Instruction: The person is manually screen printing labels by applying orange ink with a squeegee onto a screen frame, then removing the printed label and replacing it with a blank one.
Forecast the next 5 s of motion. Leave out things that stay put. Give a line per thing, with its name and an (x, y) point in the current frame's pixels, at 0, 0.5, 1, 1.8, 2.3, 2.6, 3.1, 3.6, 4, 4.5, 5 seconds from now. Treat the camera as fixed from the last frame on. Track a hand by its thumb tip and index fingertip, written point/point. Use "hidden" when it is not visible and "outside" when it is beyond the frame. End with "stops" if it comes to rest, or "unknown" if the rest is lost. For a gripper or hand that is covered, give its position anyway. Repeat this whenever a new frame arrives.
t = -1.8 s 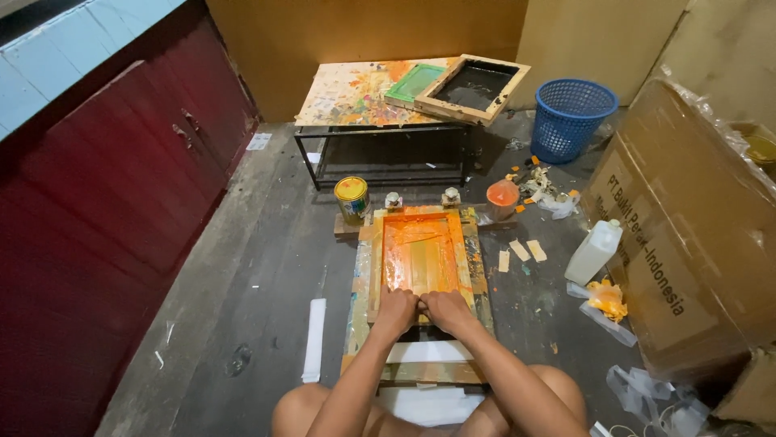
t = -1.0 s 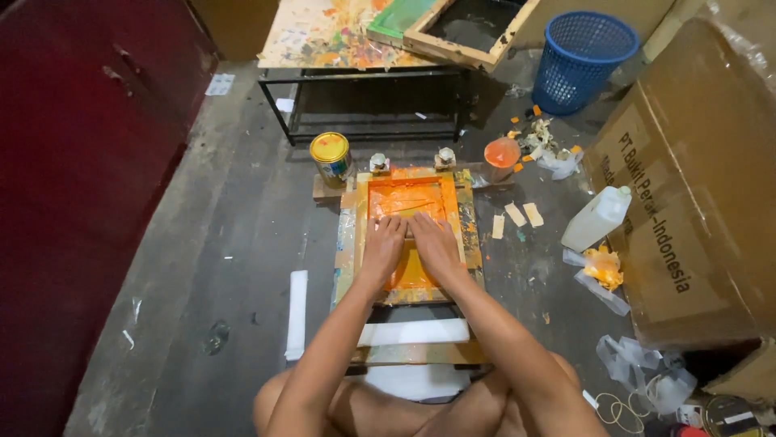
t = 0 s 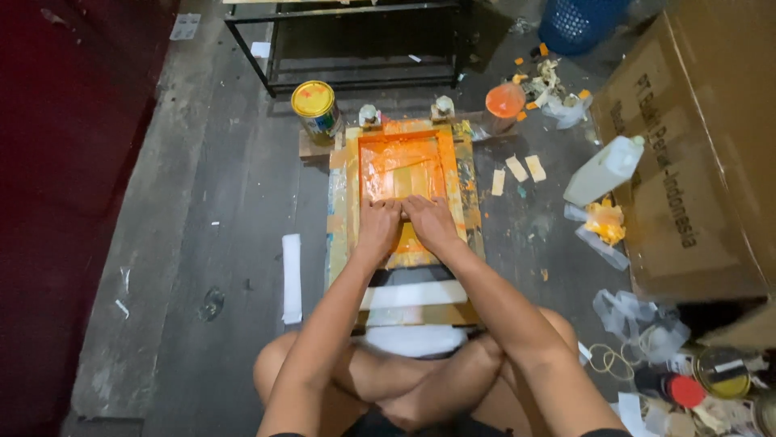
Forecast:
wooden squeegee: (405, 211) (410, 263) (414, 273) (413, 272) (411, 271) (410, 273) (409, 273) (408, 248) (402, 182) (398, 172) (401, 227)
left hand: (395, 212)/(398, 210) (397, 263)/(401, 263) (403, 272)/(407, 271) (402, 269)/(407, 268) (404, 270)/(405, 267) (401, 273)/(406, 271) (400, 273)/(407, 268) (402, 255)/(403, 251) (393, 189)/(401, 181) (391, 171)/(395, 169) (392, 229)/(397, 227)
right hand: (413, 210)/(405, 209) (423, 269)/(414, 267) (422, 271)/(413, 268) (419, 274)/(412, 272) (417, 272)/(408, 265) (419, 271)/(409, 267) (422, 275)/(413, 273) (425, 250)/(413, 255) (419, 186)/(402, 180) (406, 169)/(398, 168) (413, 229)/(401, 229)

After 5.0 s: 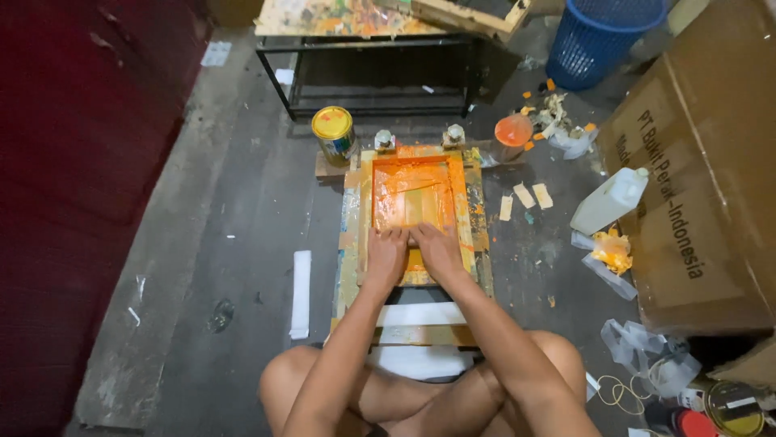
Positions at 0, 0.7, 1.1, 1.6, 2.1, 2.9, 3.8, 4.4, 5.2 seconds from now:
wooden squeegee: (411, 238) (421, 280) (421, 280) (420, 279) (420, 277) (420, 279) (414, 238) (415, 187) (422, 248)
left hand: (402, 240)/(408, 239) (410, 277)/(414, 280) (408, 281)/(413, 279) (408, 279)/(415, 277) (409, 278)/(413, 277) (414, 284)/(415, 280) (407, 244)/(411, 239) (407, 189)/(410, 186) (414, 250)/(417, 249)
right hand: (422, 240)/(411, 240) (432, 281)/(422, 284) (434, 282)/(420, 276) (432, 283)/(420, 274) (431, 285)/(420, 271) (435, 286)/(422, 274) (436, 257)/(419, 240) (424, 188)/(412, 186) (432, 252)/(423, 247)

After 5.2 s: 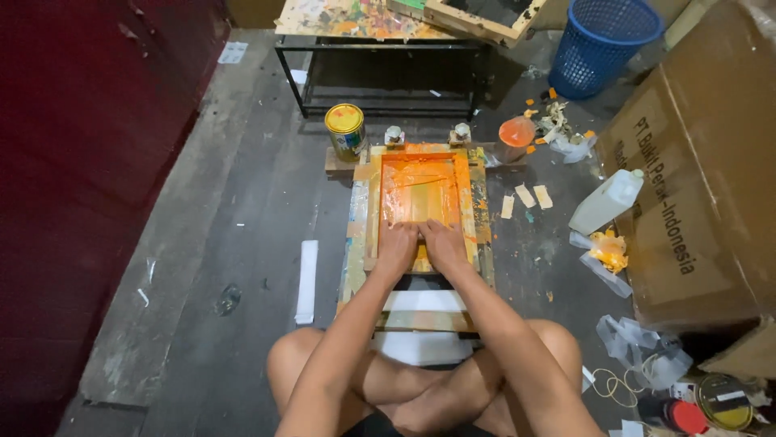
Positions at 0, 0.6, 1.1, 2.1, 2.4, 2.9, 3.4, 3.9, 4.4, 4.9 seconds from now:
wooden squeegee: (420, 233) (426, 265) (418, 258) (420, 263) (422, 264) (420, 263) (419, 221) (412, 181) (412, 200) (417, 258)
left hand: (412, 236)/(415, 235) (412, 266)/(414, 268) (407, 259)/(407, 257) (410, 267)/(413, 267) (411, 268)/(416, 270) (412, 264)/(414, 265) (410, 226)/(416, 221) (404, 186)/(408, 176) (402, 201)/(407, 203) (406, 259)/(410, 261)
right hand: (429, 237)/(420, 232) (429, 272)/(424, 264) (426, 257)/(419, 259) (429, 266)/(423, 257) (433, 270)/(426, 263) (427, 266)/(422, 264) (429, 225)/(418, 219) (419, 180)/(408, 176) (421, 200)/(414, 203) (427, 260)/(417, 260)

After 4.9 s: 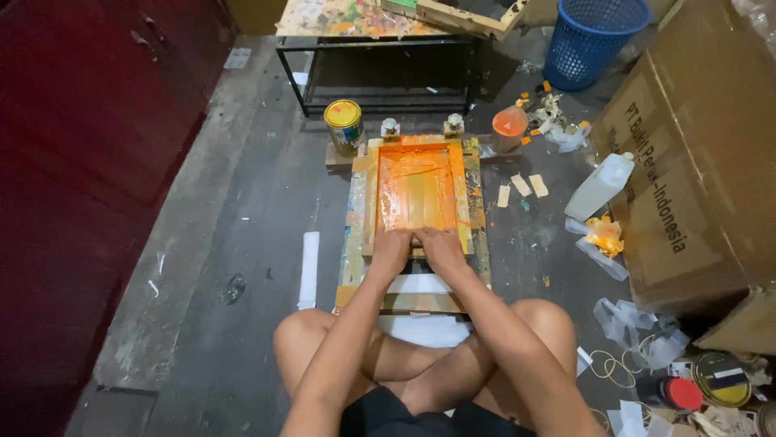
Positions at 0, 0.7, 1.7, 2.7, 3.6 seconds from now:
wooden squeegee: (415, 239) (415, 250) (418, 248) (417, 245) (441, 217)
left hand: (404, 241)/(409, 243) (402, 251)/(402, 251) (406, 250)/(406, 251) (378, 263)/(381, 242) (379, 260)/(380, 243)
right hand: (424, 241)/(415, 241) (428, 252)/(419, 251) (424, 256)/(422, 249) (422, 251)/(421, 244) (441, 218)/(456, 212)

